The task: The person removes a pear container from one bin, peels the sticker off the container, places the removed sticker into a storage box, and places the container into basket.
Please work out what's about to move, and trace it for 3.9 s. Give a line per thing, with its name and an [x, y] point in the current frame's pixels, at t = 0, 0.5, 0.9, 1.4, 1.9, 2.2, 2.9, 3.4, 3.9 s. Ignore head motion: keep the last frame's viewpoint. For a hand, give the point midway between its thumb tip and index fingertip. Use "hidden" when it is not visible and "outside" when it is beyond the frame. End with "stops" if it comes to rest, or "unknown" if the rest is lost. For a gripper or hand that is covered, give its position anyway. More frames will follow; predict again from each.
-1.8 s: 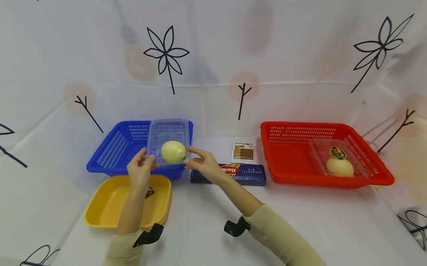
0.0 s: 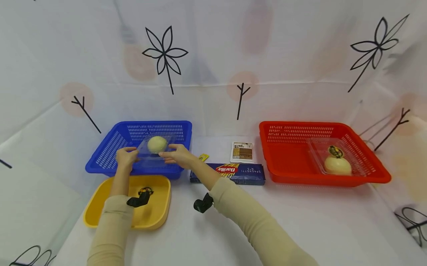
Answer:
clear plastic container with pear: [155, 148] [155, 148] [158, 149] [157, 147] [153, 149] [147, 148] [133, 149] stops
left hand: [141, 150] [141, 153] [151, 145] [169, 146] [178, 143] [172, 144] [163, 142] [174, 138] [199, 136]
right hand: [170, 150] [169, 150] [171, 148] [177, 150] [185, 157] [201, 160] [268, 158] [313, 151] [339, 149]

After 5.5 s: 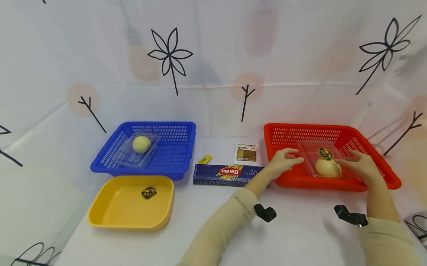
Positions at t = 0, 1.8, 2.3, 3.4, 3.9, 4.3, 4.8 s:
clear plastic container with pear: [324, 160] [310, 148] [311, 148] [278, 163] [258, 171] [244, 183] [236, 193]
round black and gold sticker: [325, 154] [311, 140] [313, 140] [278, 154] [258, 164] [243, 175] [236, 185]
left hand: [308, 156] [308, 153] [305, 153] [263, 171] [244, 182] [230, 193] [223, 202]
right hand: [350, 154] [337, 149] [342, 151] [310, 165] [289, 174] [272, 186] [264, 197]

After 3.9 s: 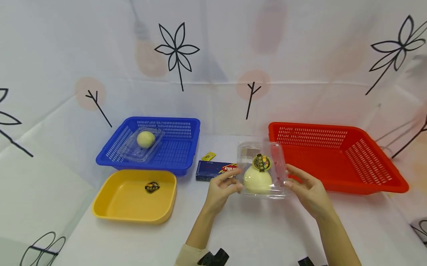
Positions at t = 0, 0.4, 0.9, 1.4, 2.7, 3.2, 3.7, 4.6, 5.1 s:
clear plastic container with pear: [262, 170] [246, 181] [238, 190] [236, 198] [238, 204] stops
round black and gold sticker: [262, 163] [246, 173] [239, 183] [237, 191] [238, 196] stops
left hand: [247, 181] [232, 191] [225, 200] [223, 206] [229, 189] [241, 181] [247, 185] [245, 189] [244, 189]
right hand: [293, 174] [275, 186] [266, 196] [264, 203] [259, 196] [256, 192] stops

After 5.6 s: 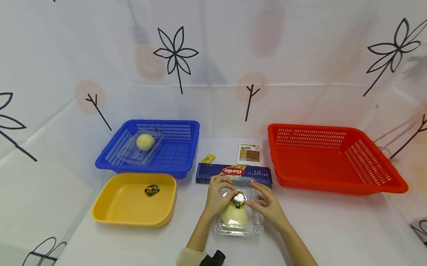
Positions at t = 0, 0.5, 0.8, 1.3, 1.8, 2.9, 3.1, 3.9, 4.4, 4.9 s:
round black and gold sticker: [238, 199] [239, 199] [239, 199] [239, 199] [238, 199] [237, 198] [236, 198] [232, 198] [224, 200] [187, 202]
left hand: [243, 192] [244, 192] [244, 192] [244, 191] [242, 191] [238, 190] [237, 190] [233, 189] [226, 193] [189, 197]

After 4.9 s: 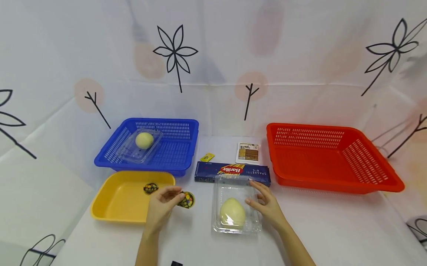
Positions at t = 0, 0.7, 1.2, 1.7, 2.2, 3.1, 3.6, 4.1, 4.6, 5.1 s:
round black and gold sticker: [186, 199] [136, 197] [131, 194] [135, 197] [134, 192] stops
left hand: [187, 195] [135, 195] [128, 192] [132, 194] [130, 191] [132, 194] [122, 184] [129, 184] [169, 186] [205, 188]

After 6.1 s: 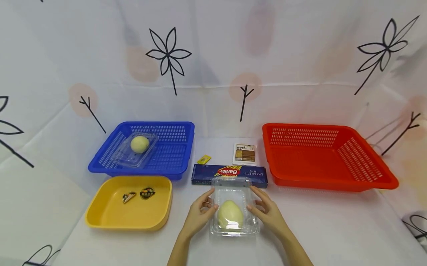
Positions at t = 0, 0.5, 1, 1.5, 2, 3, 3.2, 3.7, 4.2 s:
clear plastic container with pear: [234, 208] [233, 211] [228, 196] [215, 174] [198, 156] [170, 139] [169, 141] [169, 146] [165, 149]
left hand: [221, 199] [222, 210] [214, 201] [200, 189] [184, 173] [155, 146] [155, 146] [157, 150] [153, 150]
right hand: [255, 198] [257, 206] [253, 197] [243, 184] [224, 167] [191, 145] [189, 147] [187, 148] [180, 152]

